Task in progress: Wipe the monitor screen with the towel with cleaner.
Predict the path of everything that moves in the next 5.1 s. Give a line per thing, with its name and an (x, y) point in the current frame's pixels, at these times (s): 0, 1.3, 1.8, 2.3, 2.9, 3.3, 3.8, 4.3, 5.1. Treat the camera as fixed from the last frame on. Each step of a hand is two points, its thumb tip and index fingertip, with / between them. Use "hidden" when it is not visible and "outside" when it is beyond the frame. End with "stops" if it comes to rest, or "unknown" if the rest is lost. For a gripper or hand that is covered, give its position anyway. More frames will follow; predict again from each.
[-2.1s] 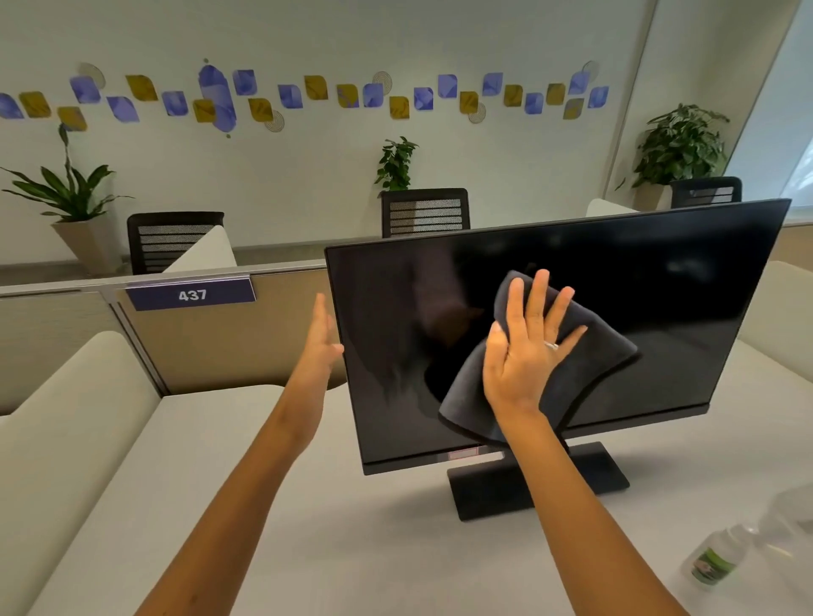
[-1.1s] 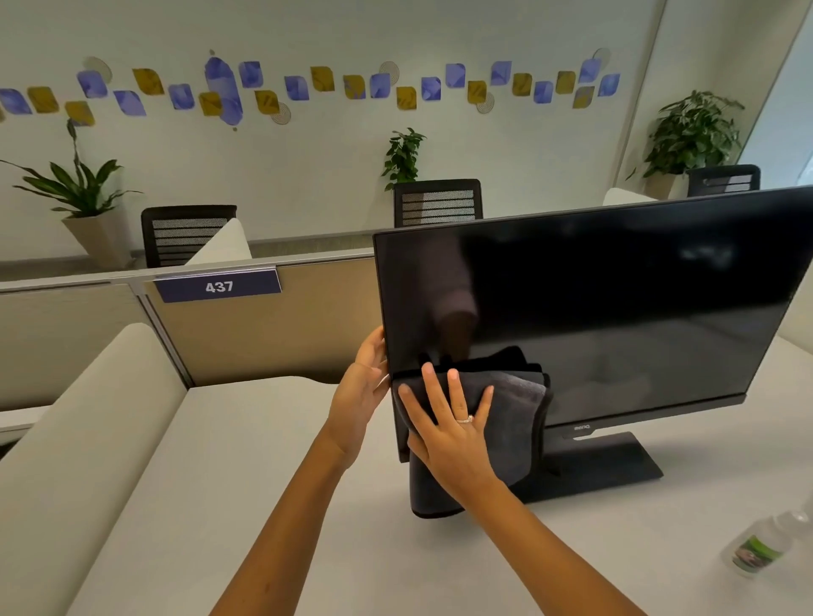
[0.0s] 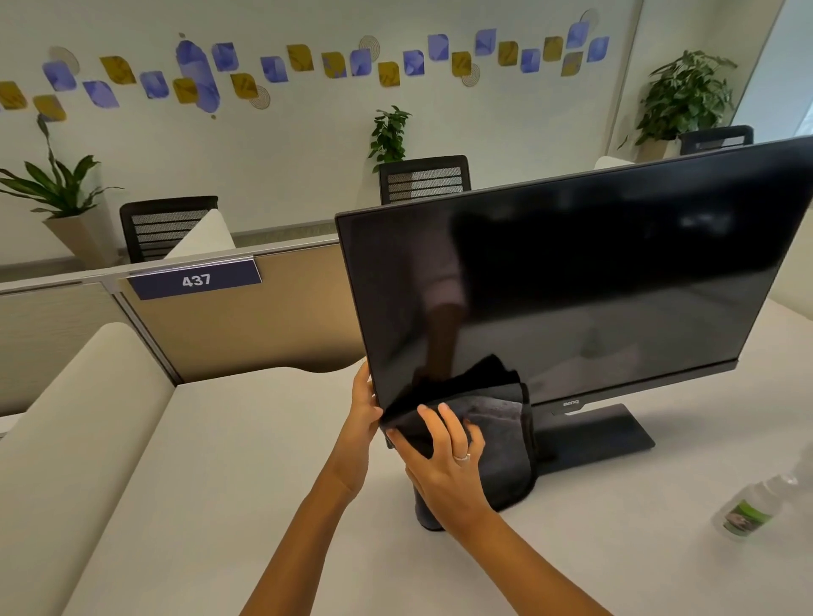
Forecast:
dark gray towel: (476, 455) (524, 476) (476, 454) (500, 445) (502, 429) (548, 407) (640, 377) (521, 421) (669, 382)
left hand: (393, 384)/(384, 360) (384, 377)/(369, 363) (396, 379)/(378, 356) (434, 254)/(403, 173) (560, 227)/(540, 173) (539, 232)/(534, 177) (544, 238)/(534, 177) (544, 239)/(536, 176) (666, 199)/(646, 155)
right hand: (409, 446)/(399, 421) (475, 433)/(465, 418) (458, 404)/(469, 375) (490, 405)/(526, 377) (471, 396)/(507, 379) (518, 362)/(569, 359) (632, 331)/(673, 339) (485, 378)/(536, 376) (666, 326)/(699, 340)

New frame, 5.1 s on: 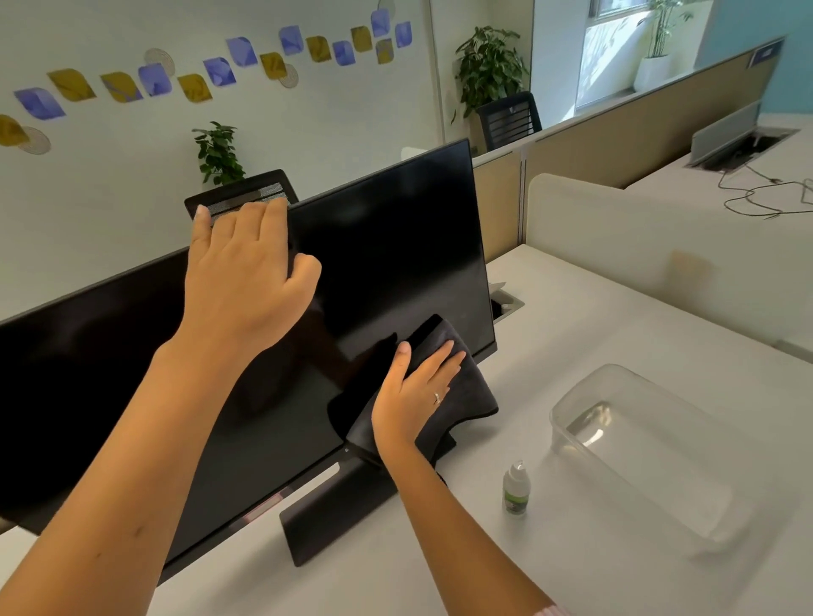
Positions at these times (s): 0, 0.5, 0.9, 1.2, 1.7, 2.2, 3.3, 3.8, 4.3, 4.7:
dark gray towel: (423, 398) (470, 360) (484, 306) (490, 221) (460, 221) (471, 218) (470, 373) (421, 422) (346, 496) (292, 538)
left hand: (296, 251)/(278, 201) (357, 237)/(316, 187) (366, 240)/(330, 188) (366, 234)/(341, 175) (359, 231)/(341, 176) (360, 225)/(345, 172) (328, 244)/(322, 178) (112, 381)/(99, 285) (22, 422)/(19, 310) (2, 417)/(6, 313)
right hand: (401, 346)/(446, 342) (453, 311)/(491, 312) (423, 260)/(469, 243) (421, 183)/(453, 152) (383, 223)/(394, 179) (422, 194)/(438, 155) (433, 331)/(469, 319) (360, 386)/(410, 364) (257, 470)/(322, 430) (178, 524)/(254, 469)

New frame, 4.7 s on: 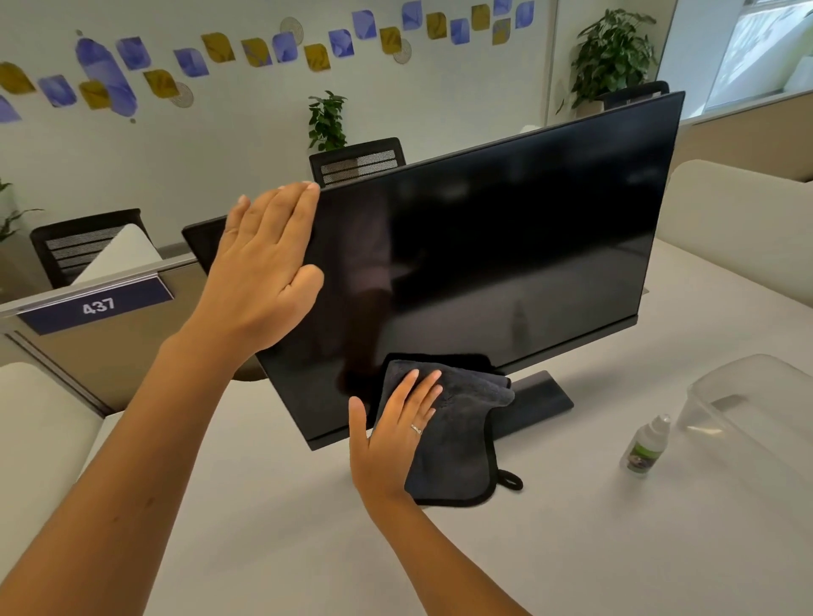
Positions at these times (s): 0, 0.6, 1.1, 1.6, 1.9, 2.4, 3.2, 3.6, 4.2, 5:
dark gray towel: (442, 432) (408, 297) (522, 250) (495, 332) (442, 319) (498, 238) (572, 326) (504, 379) (569, 214) (599, 326)
left hand: (304, 260)/(312, 185) (243, 256)/(246, 196) (249, 257)/(248, 198) (253, 264)/(249, 202) (255, 266)/(248, 203) (271, 251)/(260, 204) (360, 226)/(336, 182) (355, 231)/(334, 186) (356, 228)/(337, 179) (356, 228)/(339, 178)
right hand: (355, 396)/(412, 370) (319, 312)/(326, 264) (452, 223)/(476, 183) (415, 332)/(439, 288) (352, 332)/(370, 283) (429, 221)/(443, 175) (540, 290)/(587, 273) (423, 373)/(459, 331) (498, 180)/(523, 136) (585, 277)/(623, 272)

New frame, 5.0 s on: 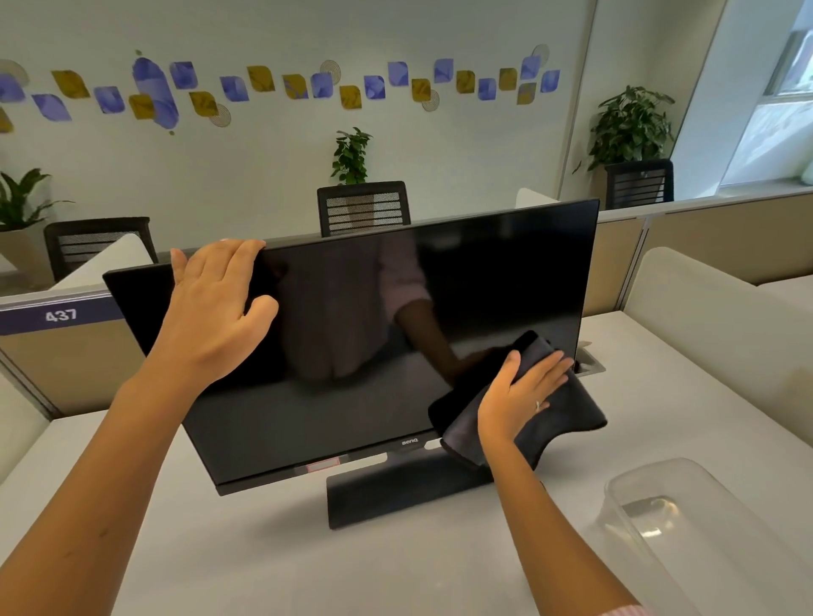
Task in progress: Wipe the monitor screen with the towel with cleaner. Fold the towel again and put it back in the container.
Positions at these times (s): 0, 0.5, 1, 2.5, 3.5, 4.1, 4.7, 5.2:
dark gray towel: (523, 406) (469, 464) (392, 562) outside outside outside outside outside
left hand: (260, 294)/(261, 243) (259, 295)/(257, 246) (282, 387)/(265, 310) outside/(342, 601) outside outside outside outside/(443, 607)
right hand: (513, 356)/(554, 356) (456, 412)/(485, 392) (419, 466)/(418, 457) (523, 559)/(505, 534) outside outside outside outside

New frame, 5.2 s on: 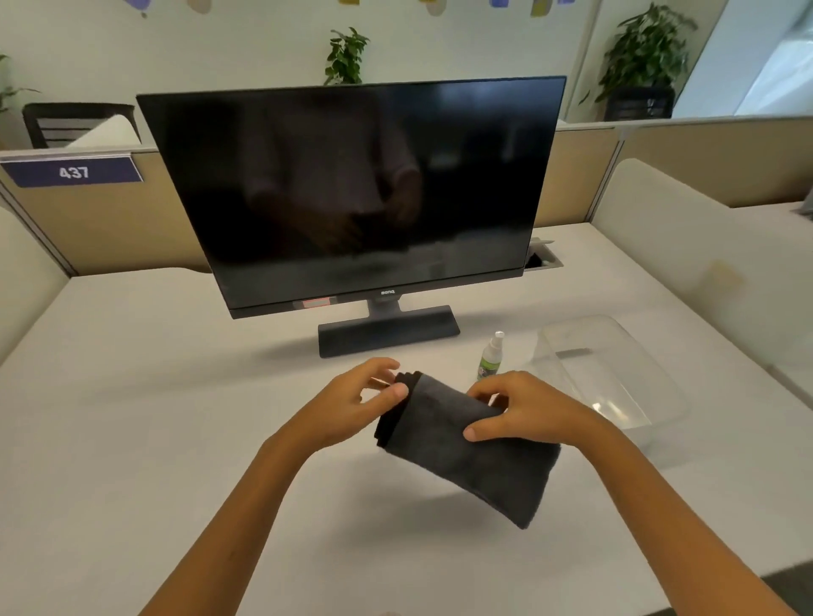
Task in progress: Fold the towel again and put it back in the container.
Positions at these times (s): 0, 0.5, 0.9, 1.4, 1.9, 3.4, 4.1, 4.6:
dark gray towel: (470, 442) (639, 340) (636, 372) (610, 380) (615, 380) (633, 382) stops
small spray bottle with green label: (490, 359) (490, 359) (490, 359) (490, 359) (490, 359) (490, 359) (531, 312) (559, 339)
left hand: (404, 381)/(404, 364) (575, 389)/(559, 364) (622, 402)/(578, 361) (631, 404)/(591, 358) (631, 402)/(589, 357) (631, 417)/(598, 371) (628, 425)/(603, 384) (634, 427)/(601, 387)
right hand: (465, 420)/(466, 404) (635, 317)/(643, 313) (625, 344)/(639, 352) (611, 363)/(606, 361) (609, 367)/(592, 332) (563, 332)/(552, 316) (549, 284)/(543, 278) (572, 310)/(567, 305)

